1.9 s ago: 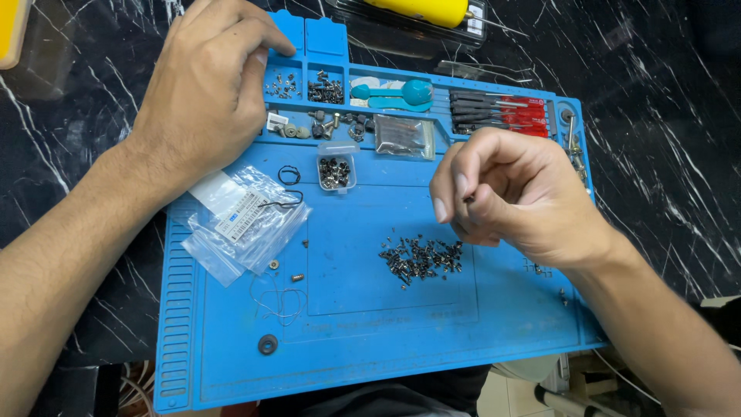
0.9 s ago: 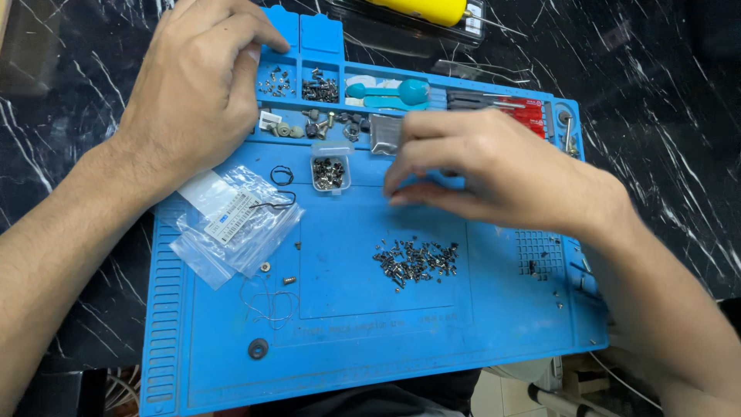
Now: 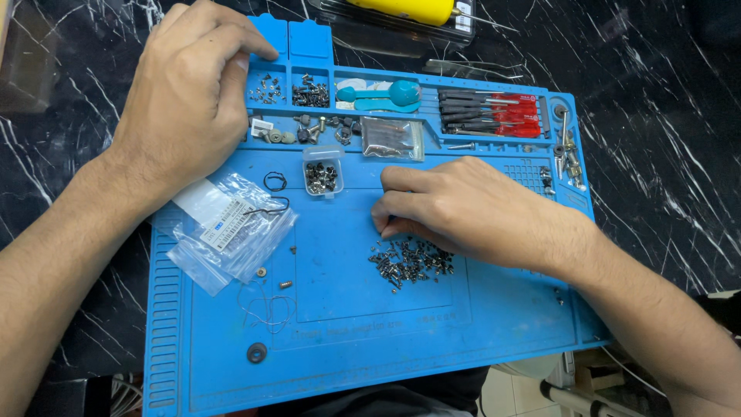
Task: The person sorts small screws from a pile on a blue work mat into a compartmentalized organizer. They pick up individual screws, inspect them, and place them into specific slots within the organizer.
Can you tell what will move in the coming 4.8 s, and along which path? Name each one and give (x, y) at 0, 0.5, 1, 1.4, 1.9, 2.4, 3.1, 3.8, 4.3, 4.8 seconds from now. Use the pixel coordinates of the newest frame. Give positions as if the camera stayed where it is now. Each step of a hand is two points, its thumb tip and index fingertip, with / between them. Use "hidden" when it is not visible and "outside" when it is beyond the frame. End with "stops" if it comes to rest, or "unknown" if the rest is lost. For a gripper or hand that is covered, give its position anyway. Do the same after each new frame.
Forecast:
small dark screw: hidden hidden hidden (375, 240) (393, 224) (444, 246) hidden hidden hidden hidden
right hand: (387, 225)/(391, 224) (387, 227)/(389, 225) (387, 231)/(392, 226) (379, 231)/(388, 230) (399, 219)/(399, 222) (446, 236)/(442, 238) (337, 90)/(346, 90) (381, 240)/(380, 234) (386, 244)/(388, 244) (383, 247)/(385, 256)

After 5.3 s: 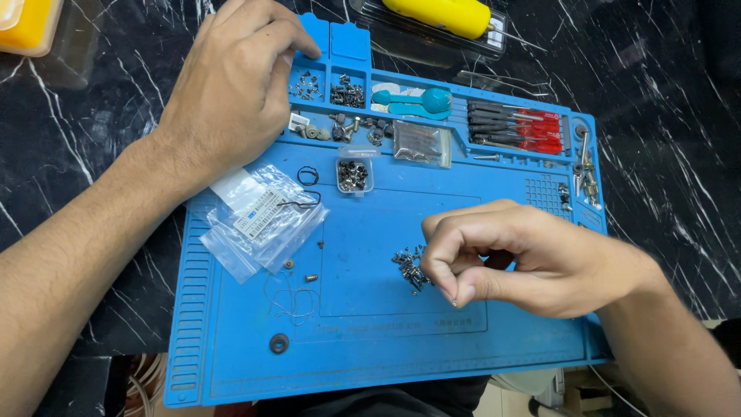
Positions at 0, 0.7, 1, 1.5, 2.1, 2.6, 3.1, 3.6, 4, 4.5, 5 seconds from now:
small dark screw: hidden hidden hidden hidden (403, 255) (431, 219) (422, 144) (383, 98) hidden hidden hidden
left hand: (282, 48)/(310, 51) (280, 47)/(310, 49) (292, 0)/outside (390, 244)/(410, 230) (396, 252)/(398, 248) (425, 217)/(421, 212) (419, 136)/(416, 141) (379, 94)/(375, 98) (358, 72)/(350, 65) (442, 236)/(431, 231) (430, 238)/(421, 246)
right hand: (450, 288)/(451, 300) (356, 66)/(356, 59) (415, 90)/(425, 84) (501, 108)/(507, 111) (496, 117)/(504, 126) (486, 141)/(491, 144) (479, 164)/(480, 162) stops

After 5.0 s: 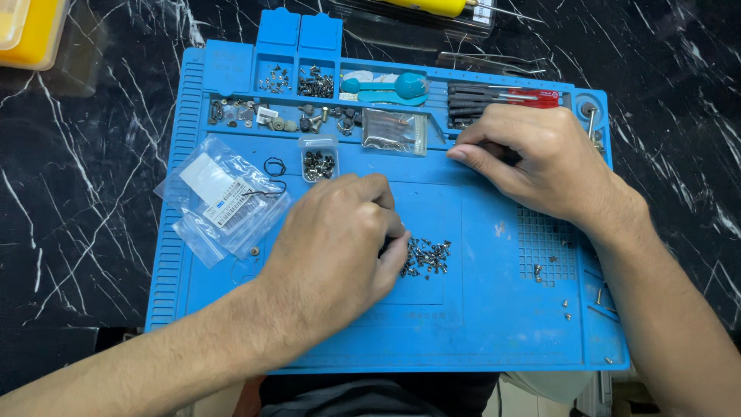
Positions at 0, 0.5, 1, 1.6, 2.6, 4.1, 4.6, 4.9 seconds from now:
small dark screw: hidden (413, 206) (452, 239) hidden hidden hidden hidden hidden
left hand: (403, 233)/(395, 241) (407, 207)/(406, 209) (447, 224)/(443, 219) (353, 91)/(347, 94) (433, 244)/(419, 240) (446, 185)/(455, 193) (445, 176)/(453, 187) (327, 56)/(322, 61)

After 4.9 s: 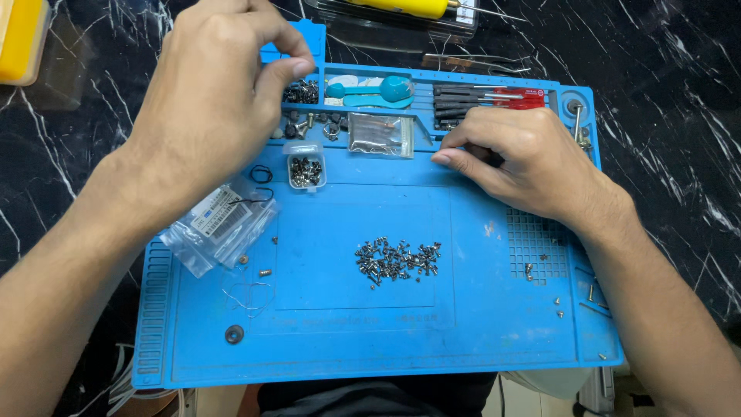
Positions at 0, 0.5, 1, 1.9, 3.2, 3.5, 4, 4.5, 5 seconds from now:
left hand: (304, 60)/(300, 65) (444, 257)/(415, 246) (443, 250)/(427, 261) (450, 224)/(453, 222) (406, 181)/(400, 163) (450, 259)/(425, 256) (437, 244)/(425, 263) (485, 260)/(477, 263) (447, 204)/(450, 217)

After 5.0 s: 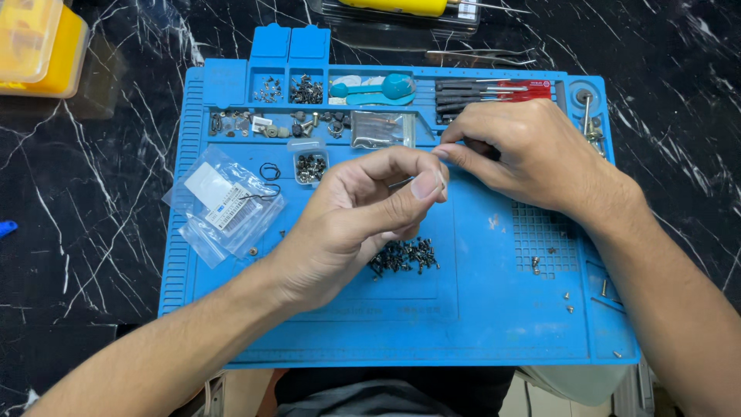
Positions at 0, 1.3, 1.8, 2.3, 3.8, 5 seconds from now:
small silver screw: (443, 184) (430, 152) hidden hidden hidden hidden
left hand: (429, 184)/(436, 199) (412, 146)/(419, 175) (255, 44)/(257, 65) (248, 60)/(250, 69) (263, 67)/(264, 72) (277, 73)/(265, 76)
right hand: (440, 153)/(453, 150) (439, 153)/(449, 148) (435, 162)/(426, 126) (441, 181)/(431, 132) (431, 178)/(426, 141) (432, 179)/(427, 145)

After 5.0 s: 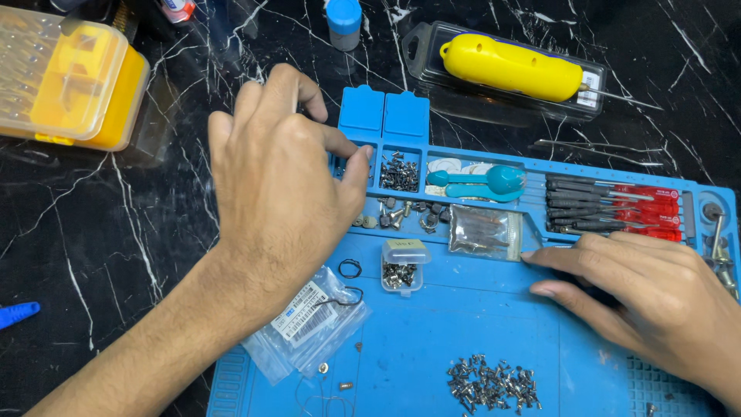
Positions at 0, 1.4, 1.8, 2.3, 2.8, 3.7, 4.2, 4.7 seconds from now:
small black screw: hidden (389, 133) (398, 145) hidden hidden hidden hidden hidden
left hand: (368, 153)/(353, 156) (382, 137)/(381, 103) (390, 151)/(403, 120) (408, 151)/(406, 118) (309, 154)/(365, 150) (330, 143)/(368, 168) (328, 127)/(354, 157) (389, 171)/(400, 157)

